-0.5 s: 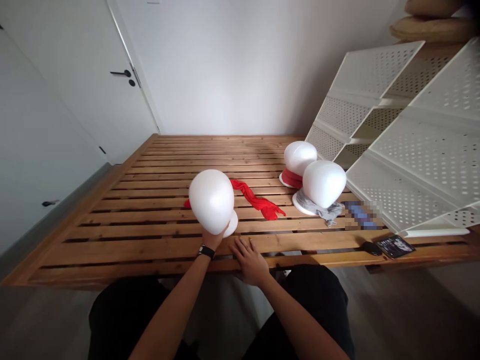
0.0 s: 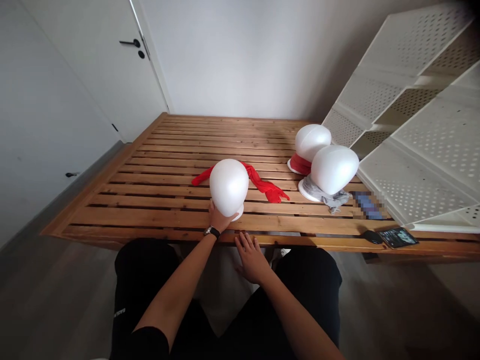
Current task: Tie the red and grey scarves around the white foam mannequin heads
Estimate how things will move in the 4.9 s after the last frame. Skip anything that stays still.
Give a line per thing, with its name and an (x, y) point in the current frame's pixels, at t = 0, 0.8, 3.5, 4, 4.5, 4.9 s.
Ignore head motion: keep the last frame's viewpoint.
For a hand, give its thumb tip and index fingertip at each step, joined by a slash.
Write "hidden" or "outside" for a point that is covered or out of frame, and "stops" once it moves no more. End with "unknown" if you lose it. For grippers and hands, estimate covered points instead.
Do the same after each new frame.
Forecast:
white foam mannequin head: (213, 180) (205, 201) stops
bright red scarf: (254, 178) (254, 176) (249, 229) (246, 230) (250, 232) (233, 230)
right hand: (237, 268)/(235, 239) (247, 265)/(238, 243) (244, 217)/(243, 214) (224, 234)/(225, 229) (236, 231)/(232, 228) (248, 228)/(247, 228)

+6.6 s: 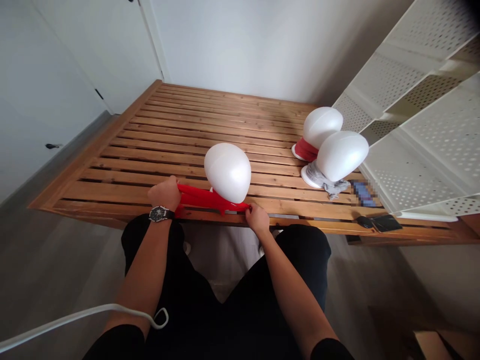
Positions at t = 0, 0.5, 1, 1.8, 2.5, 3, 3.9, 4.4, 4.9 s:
white foam mannequin head: (228, 174) (228, 174) (228, 174) (222, 180) (219, 180) (222, 178) (369, 195) (363, 191) (368, 192)
bright red scarf: (210, 201) (207, 202) (201, 201) (212, 210) (226, 216) (250, 215) (301, 214) (313, 201) (312, 202)
left hand: (177, 184)/(175, 185) (186, 188)/(187, 190) (167, 195)/(169, 193) (215, 223)/(210, 206) (244, 235)/(241, 242) unknown
right hand: (249, 209)/(247, 208) (247, 209)/(246, 209) (247, 207)/(246, 206) (228, 183)/(251, 154) (212, 183)/(230, 151) (213, 184)/(232, 150) (365, 195)/(409, 175) (357, 193)/(396, 171) (374, 195)/(432, 175)

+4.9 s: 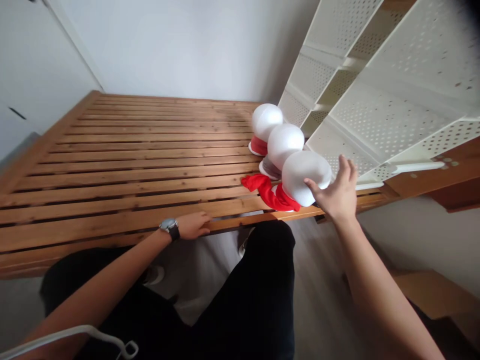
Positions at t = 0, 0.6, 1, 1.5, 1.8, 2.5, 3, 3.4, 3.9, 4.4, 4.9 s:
left hand: (210, 228)/(213, 221) (167, 228)/(164, 214) (177, 244)/(174, 213) stops
right hand: (305, 181)/(341, 155) (219, 220)/(224, 204) (213, 237)/(209, 208) stops

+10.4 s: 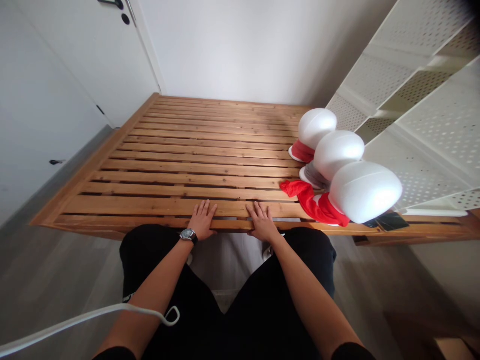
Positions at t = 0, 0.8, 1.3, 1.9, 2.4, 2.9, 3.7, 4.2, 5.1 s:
white foam mannequin head: (363, 193) (363, 193) (363, 193) (357, 193) (375, 178) hidden (274, 159) (241, 180) (258, 189)
bright red scarf: (312, 204) (312, 204) (312, 204) (312, 204) (314, 203) (264, 192) (255, 226) (239, 222) (238, 226)

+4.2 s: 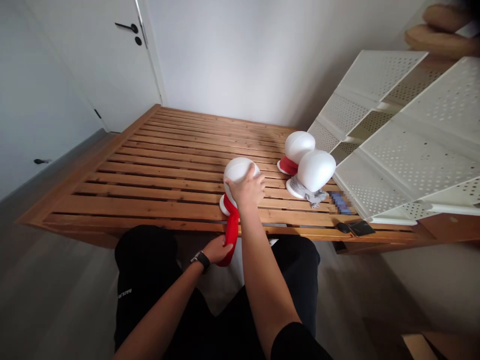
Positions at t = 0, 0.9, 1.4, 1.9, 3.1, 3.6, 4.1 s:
white foam mannequin head: (239, 182) (254, 186) (254, 186) (254, 186) (254, 186) (254, 186) (256, 191)
bright red scarf: (233, 226) (231, 230) (232, 224) (231, 228) (228, 226) (234, 217) (237, 216)
left hand: (233, 243)/(231, 241) (235, 212)/(232, 214) (236, 215)/(236, 216) (235, 211)/(233, 213) (233, 222)/(232, 223) (217, 212)/(219, 210) unknown
right hand: (227, 177)/(255, 163) (251, 211)/(249, 218) (238, 215)/(239, 218) (238, 214)/(240, 217) (236, 222)/(235, 227) (269, 214)/(271, 215) (276, 204)/(281, 208)

